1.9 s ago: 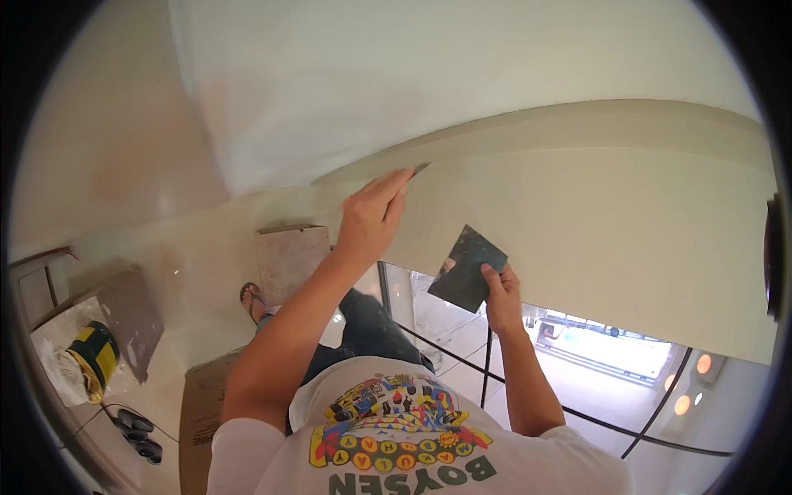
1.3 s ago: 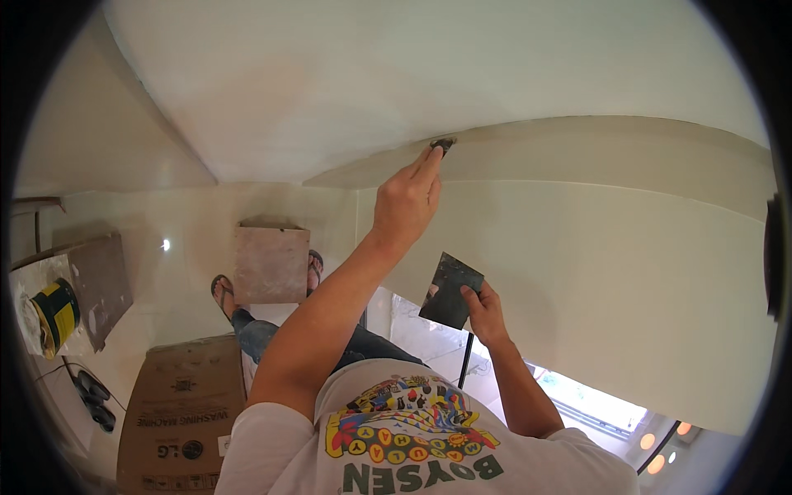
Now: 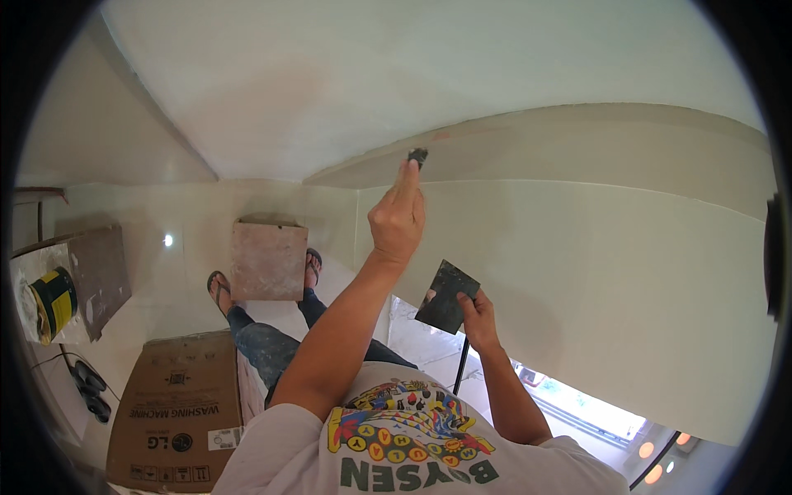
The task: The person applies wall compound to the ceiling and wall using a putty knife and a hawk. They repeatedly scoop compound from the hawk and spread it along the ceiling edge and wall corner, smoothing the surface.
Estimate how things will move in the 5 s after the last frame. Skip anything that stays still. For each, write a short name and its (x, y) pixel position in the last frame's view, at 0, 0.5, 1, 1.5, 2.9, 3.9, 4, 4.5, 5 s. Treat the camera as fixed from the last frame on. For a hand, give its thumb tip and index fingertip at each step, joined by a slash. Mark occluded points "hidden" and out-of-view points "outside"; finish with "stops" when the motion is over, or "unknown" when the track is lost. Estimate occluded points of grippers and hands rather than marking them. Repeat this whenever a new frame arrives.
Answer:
small putty knife: (417, 157) (418, 164) (432, 134) (430, 147) (437, 125) (329, 311) (318, 331) hidden hidden
flat dark metal plate (hawk): (447, 297) (447, 300) (444, 299) (444, 298) (441, 301) (389, 255) (363, 276) (210, 374) hidden
left hand: (414, 186)/(413, 159) (412, 186)/(413, 164) (425, 140)/(429, 131) (421, 152)/(428, 136) (432, 130)/(435, 124) (308, 291)/(319, 266) (287, 337)/(298, 303) (203, 441)/(223, 399) unknown
right hand: (461, 294)/(454, 289) (460, 297)/(454, 291) (458, 296)/(451, 290) (460, 294)/(453, 288) (455, 297)/(449, 291) (429, 256)/(405, 246) (408, 276)/(380, 274) (325, 430)/(285, 404) unknown

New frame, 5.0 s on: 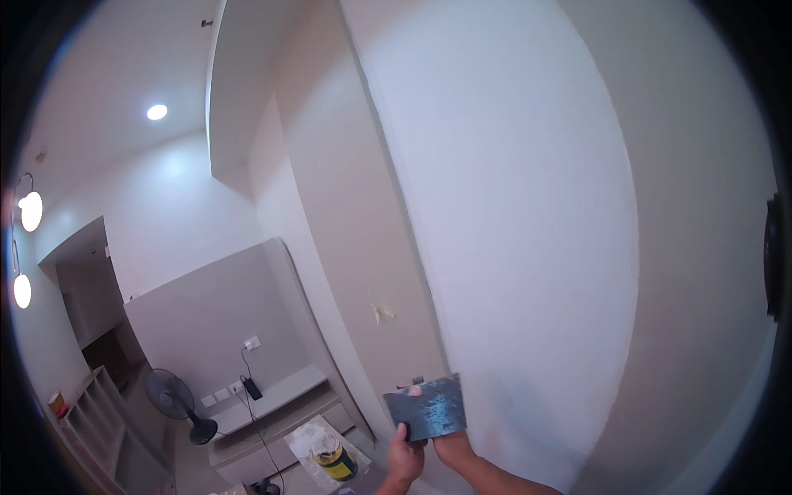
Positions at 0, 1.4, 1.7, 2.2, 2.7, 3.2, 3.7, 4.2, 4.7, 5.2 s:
flat dark metal plate (hawk): (427, 408) (372, 257) (380, 258) (383, 257) (384, 258) (383, 258) (380, 257) (376, 257) stops
left hand: (396, 428)/(409, 416) (351, 250)/(372, 240) (356, 253)/(373, 241) (354, 253)/(372, 242) (354, 255)/(371, 244) (352, 255)/(369, 244) (352, 254)/(369, 242) (349, 252)/(366, 239) stops
right hand: (429, 415)/(428, 409) outside outside outside outside outside outside outside outside outside

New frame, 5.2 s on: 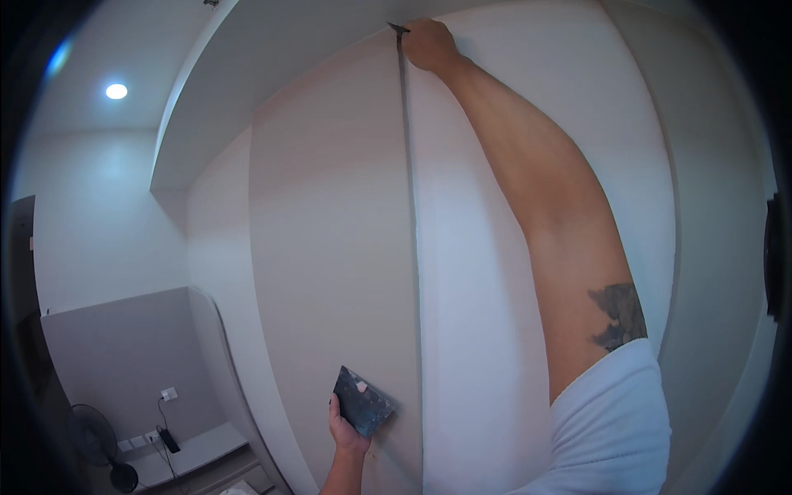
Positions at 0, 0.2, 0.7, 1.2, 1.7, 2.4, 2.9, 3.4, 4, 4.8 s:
small putty knife: (400, 30) (403, 46) (395, 31) (396, 20) (400, 61) (345, 309) (401, 95) (405, 72) (359, 73) (338, 382)
flat dark metal plate (hawk): (363, 403) (362, 402) (362, 402) (361, 400) (332, 394) (252, 372) (259, 430) (248, 437) (254, 431) (247, 455)
left hand: (332, 395)/(349, 381) (331, 394)/(348, 380) (331, 393)/(348, 380) (329, 391)/(346, 380) (329, 390)/(346, 377) (223, 354)/(239, 337) (215, 415)/(231, 388) (206, 425)/(220, 400) (217, 417)/(231, 397) (201, 462)/(210, 430)
right hand: (404, 34)/(405, 38) (409, 47)/(411, 51) (397, 39)/(399, 44) (399, 26)/(399, 25) (407, 59)/(404, 58) (370, 291)/(353, 292) (394, 102)/(388, 113) (391, 82)/(390, 87) (356, 75)/(356, 80) (353, 390)/(339, 384)

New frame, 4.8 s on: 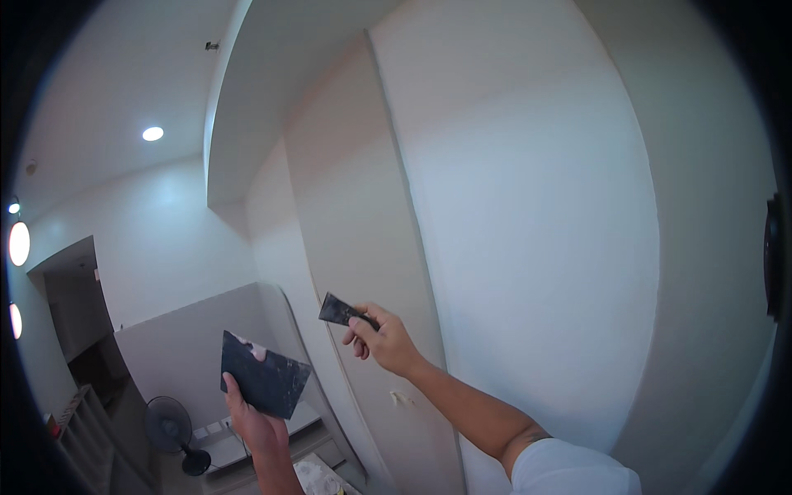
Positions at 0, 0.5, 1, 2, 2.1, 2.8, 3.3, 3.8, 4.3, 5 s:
small putty knife: (343, 313) (333, 352) (336, 348) (346, 362) (357, 331) (394, 62) (393, 59) (388, 57) (391, 62) (374, 57)
flat dark metal plate (hawk): (264, 375) (266, 359) (320, 404) (261, 395) (261, 396) (286, 410) (288, 411) (289, 412) (291, 412) (295, 415)
left hand: (223, 376)/(237, 355) (229, 367)/(240, 342) (284, 384)/(294, 377) (246, 369)/(257, 363) (245, 369)/(257, 364) (264, 386)/(273, 385) (268, 393)/(277, 392) (269, 395)/(278, 394) (270, 397)/(280, 396) (273, 401)/(281, 399)
right hand: (354, 319)/(346, 316) (341, 351)/(345, 367) (349, 359)/(340, 339) (367, 357)/(353, 347) (377, 336)/(368, 323) (388, 66)/(401, 67) (385, 62)/(401, 70) (378, 66)/(395, 63) (383, 67)/(400, 71) (371, 65)/(383, 71)

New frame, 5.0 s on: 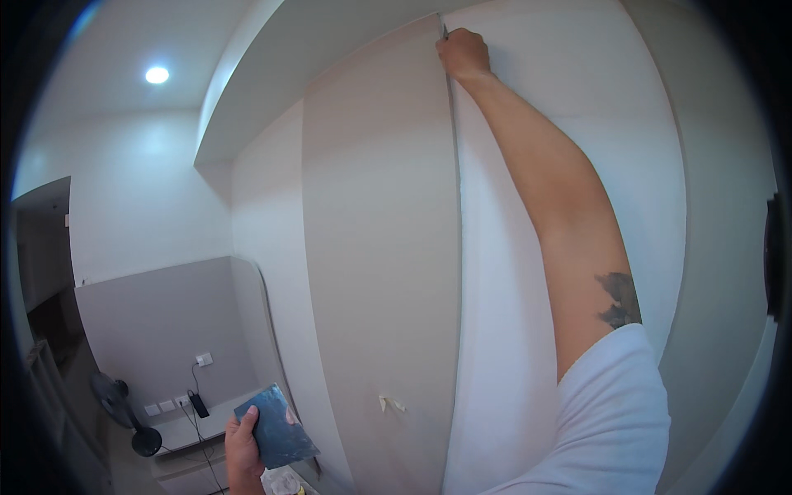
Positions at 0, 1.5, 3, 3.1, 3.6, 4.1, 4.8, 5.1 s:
small putty knife: (444, 33) (440, 21) (441, 22) (442, 29) (434, 9) (436, 50) (354, 260) (435, 102)
flat dark metal plate (hawk): (275, 427) (281, 424) (295, 418) (300, 417) (297, 417) (310, 401) (227, 335) (289, 369)
left hand: (250, 408)/(259, 406) (256, 401)/(265, 403) (278, 398)/(287, 398) (281, 397)/(292, 398) (278, 398)/(288, 398) (290, 375)/(303, 375) (207, 317)/(230, 304) (244, 342)/(265, 325)
right hand: (440, 40)/(448, 50) (443, 26)/(442, 28) (440, 28)/(437, 25) (446, 33)/(441, 29) (435, 9)/(428, 8) (440, 50)/(434, 45) (375, 246)/(372, 245) (429, 105)/(418, 114)

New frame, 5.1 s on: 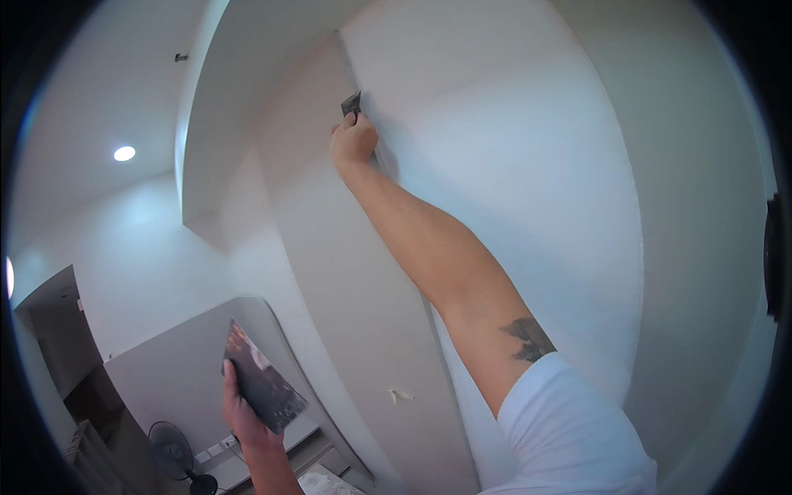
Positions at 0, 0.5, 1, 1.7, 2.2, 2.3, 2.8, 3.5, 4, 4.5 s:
small putty knife: (353, 106) (352, 88) (254, 237) (334, 407) (367, 435) (372, 437) (364, 459) outside (446, 420) hidden
flat dark metal plate (hawk): (262, 380) (263, 426) (269, 425) (261, 430) (309, 438) (333, 443) (334, 482) outside outside hidden
left hand: (223, 363)/(236, 347) (227, 415)/(240, 403) (236, 417)/(247, 405) (221, 434)/(228, 415) (280, 447)/(280, 422) (307, 448)/(306, 426) (306, 464)/(323, 458) (254, 477)/(261, 472) outside/(274, 494) outside
right hand: (347, 112)/(342, 122) (344, 94)/(340, 107) (261, 246)/(257, 251) (345, 413)/(343, 426) (379, 437)/(382, 450) (381, 437)/(385, 451) (384, 467)/(365, 459) outside (434, 425)/(428, 419) (92, 339)/(92, 343)

